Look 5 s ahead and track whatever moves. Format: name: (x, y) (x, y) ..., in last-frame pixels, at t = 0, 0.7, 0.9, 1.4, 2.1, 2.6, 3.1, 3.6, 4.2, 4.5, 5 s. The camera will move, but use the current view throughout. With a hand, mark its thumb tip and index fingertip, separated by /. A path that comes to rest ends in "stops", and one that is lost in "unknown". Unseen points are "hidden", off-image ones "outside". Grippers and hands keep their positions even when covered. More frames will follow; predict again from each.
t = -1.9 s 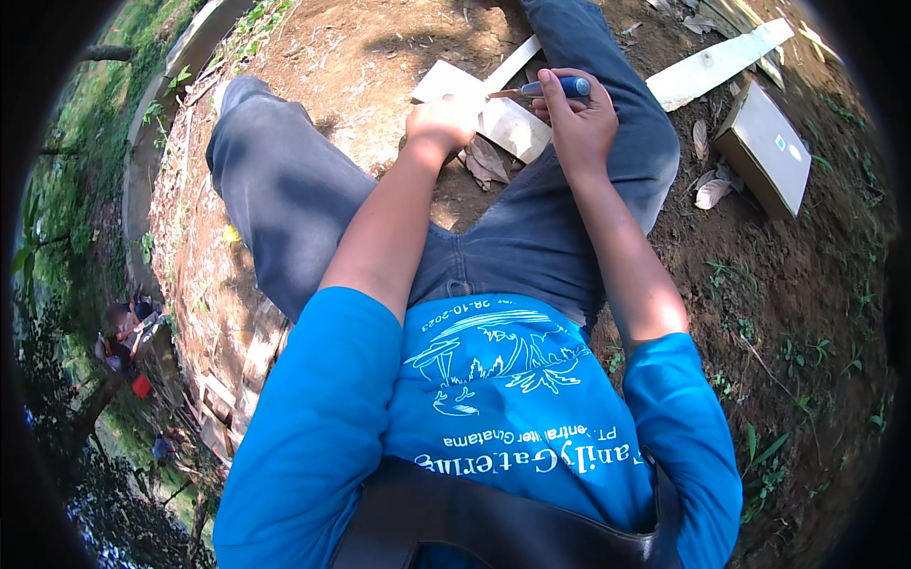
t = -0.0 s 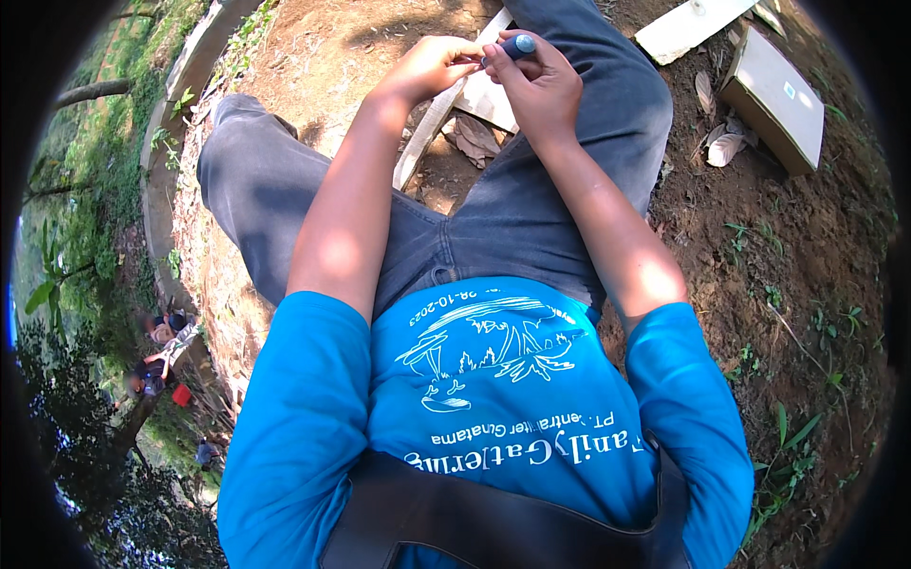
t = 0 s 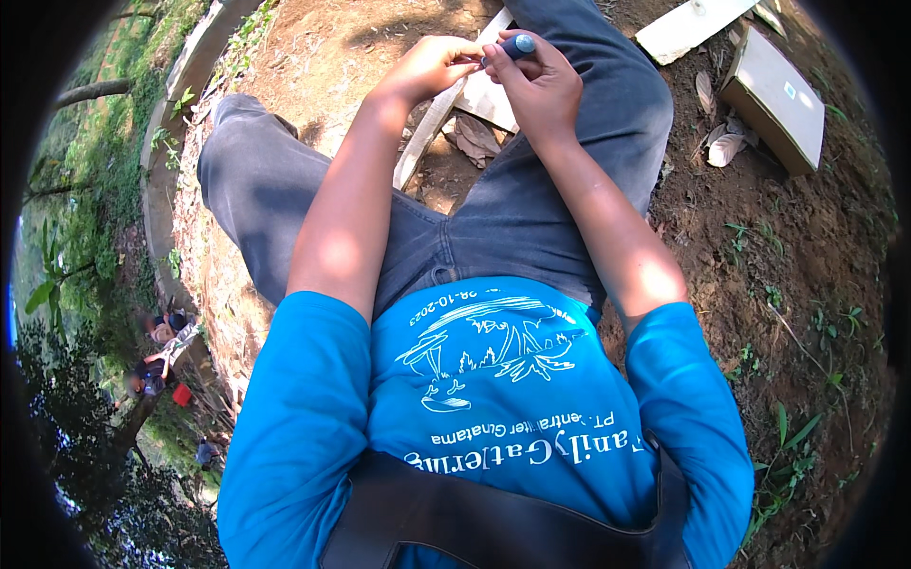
blue-handled chisel: (505, 51) (504, 57) (501, 58) (472, 61) (437, 62) (456, 51) (463, 51) (470, 53) (469, 45) (466, 45) (481, 40)
claw hammer with wooden handle: hidden hidden hidden hidden (613, 146) (666, 170) (561, 116) (592, 92) (571, 75) (669, 23) (575, 95)
left hand: (480, 66)/(490, 57) (480, 69)/(485, 62) (478, 70)/(487, 60) (475, 73)/(485, 29) (457, 70)/(459, 65) (475, 66)/(475, 59) (477, 60)/(478, 54) (489, 55)/(484, 51) (478, 58)/(479, 52) (479, 59)/(472, 49) (493, 54)/(486, 46)
right hand: (490, 51)/(500, 41) (490, 58)/(502, 47) (485, 58)/(500, 50) (455, 68)/(470, 51) (604, 123)/(614, 118) (674, 136)/(684, 126) (532, 103)/(535, 33) (560, 66)/(564, 4) (551, 67)/outside (632, 38)/outside (530, 69)/(524, 4)

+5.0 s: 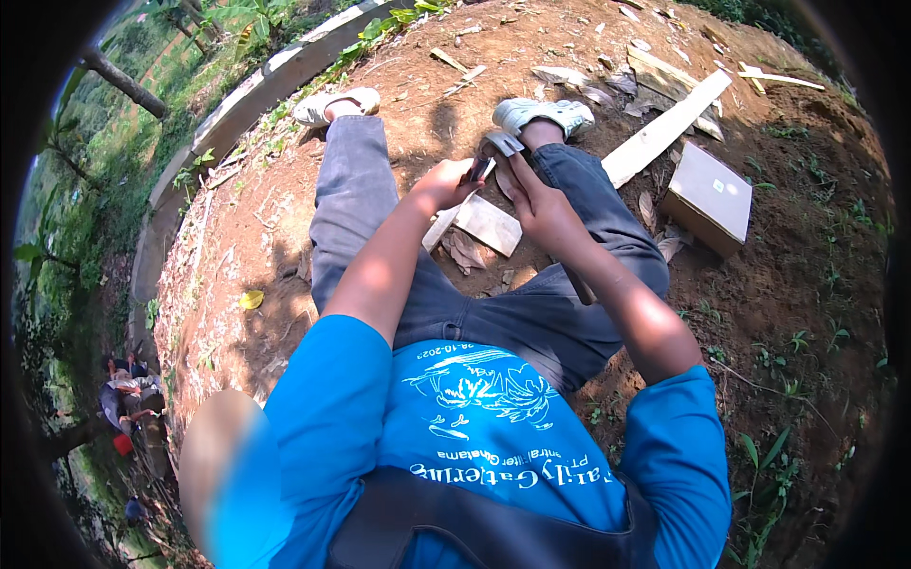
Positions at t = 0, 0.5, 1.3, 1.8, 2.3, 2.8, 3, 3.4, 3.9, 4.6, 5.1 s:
blue-handled chisel: (474, 174) (467, 172) (473, 163) (466, 165) (476, 165) (480, 166) (471, 164) (483, 163) (482, 163) (478, 160) (434, 153)
claw hammer with wooden handle: (535, 208) (538, 186) (548, 189) (590, 117) (592, 119) (547, 198) (631, 119) (561, 167) (553, 158) (570, 181) (573, 220)
left hand: (481, 185)/(477, 178) (471, 189)/(468, 180) (488, 168)/(480, 164) (483, 171)/(470, 167) (495, 171)/(480, 164) (501, 174)/(487, 166) (491, 173)/(479, 164) (502, 172)/(489, 164) (496, 173)/(485, 162) (494, 168)/(481, 159) (446, 145)/(447, 158)
right hand: (508, 191)/(508, 146) (510, 175)/(519, 122) (520, 173)/(526, 154) (561, 113)/(556, 103) (559, 115)/(566, 104) (521, 176)/(530, 164) (599, 117)/(585, 111) (537, 157)/(544, 160) (525, 140)/(532, 144) (541, 157)/(544, 165) (565, 186)/(557, 196)

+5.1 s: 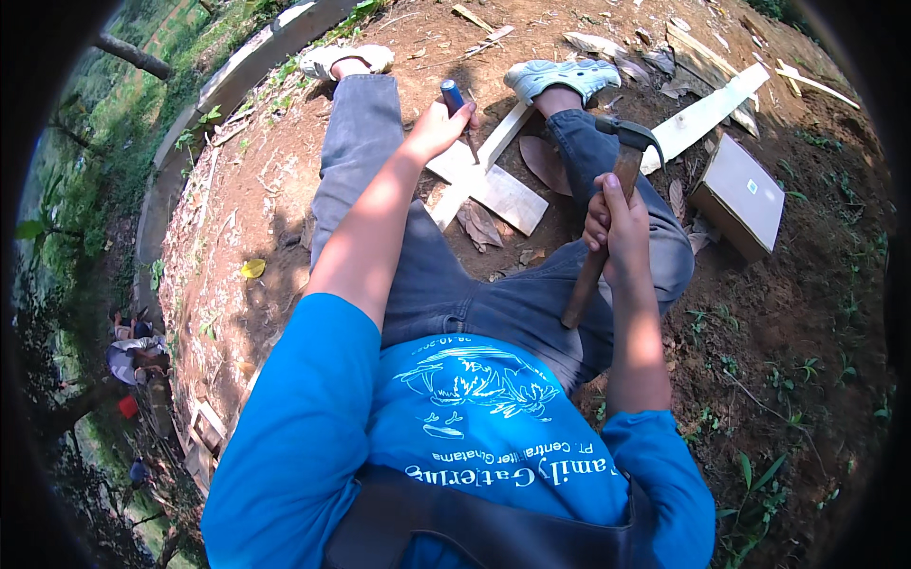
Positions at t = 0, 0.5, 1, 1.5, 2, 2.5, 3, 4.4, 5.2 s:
blue-handled chisel: (461, 117) (496, 142) (495, 147) (526, 166) (530, 193) (484, 114) (480, 127) (489, 130) (490, 133)
claw hammer with wooden handle: (612, 213) (561, 188) (516, 214) (516, 214) (516, 214) (516, 214) (516, 214) (517, 209) (718, 139)
left hand: (475, 108)/(474, 122) (496, 164)/(480, 135) (467, 206)/(442, 196) (468, 202)/(444, 192) (468, 205)/(444, 188) (498, 153)/(490, 121) (485, 147)/(492, 140) (500, 147)/(498, 138) (499, 147)/(494, 137)
right hand: (609, 175)/(598, 184) (543, 151)/(548, 162) (522, 124)/(527, 121) (533, 135)/(528, 164) (561, 199)/(554, 203) (478, 109)/(495, 98) (477, 120)/(490, 112) (502, 183)/(527, 177) (675, 132)/(653, 111)

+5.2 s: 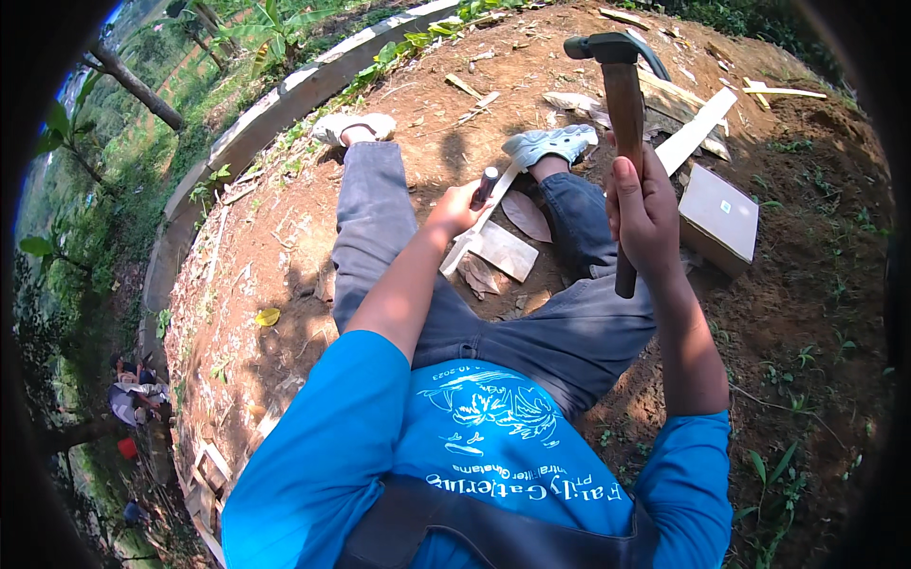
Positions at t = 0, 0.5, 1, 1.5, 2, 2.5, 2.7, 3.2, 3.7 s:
claw hammer with wooden handle: (628, 149) (632, 128) (624, 145) (541, 221) (608, 153) (546, 221) (598, 162) (580, 167) (547, 228)
left hand: (491, 204)/(486, 195) (493, 203)/(487, 194) (496, 202)/(490, 194) (501, 203)/(495, 195) (493, 203)/(486, 197) (503, 202)/(499, 198) (496, 201)/(491, 196) (494, 197)/(489, 194) (516, 177)/(501, 188)
right hand: (621, 161)/(605, 149) (634, 153)/(619, 132) (620, 173)/(610, 155) (546, 224)/(548, 215) (589, 184)/(588, 181) (550, 226)/(557, 226) (575, 191)/(573, 191) (565, 193)/(568, 193) (538, 224)/(534, 230)

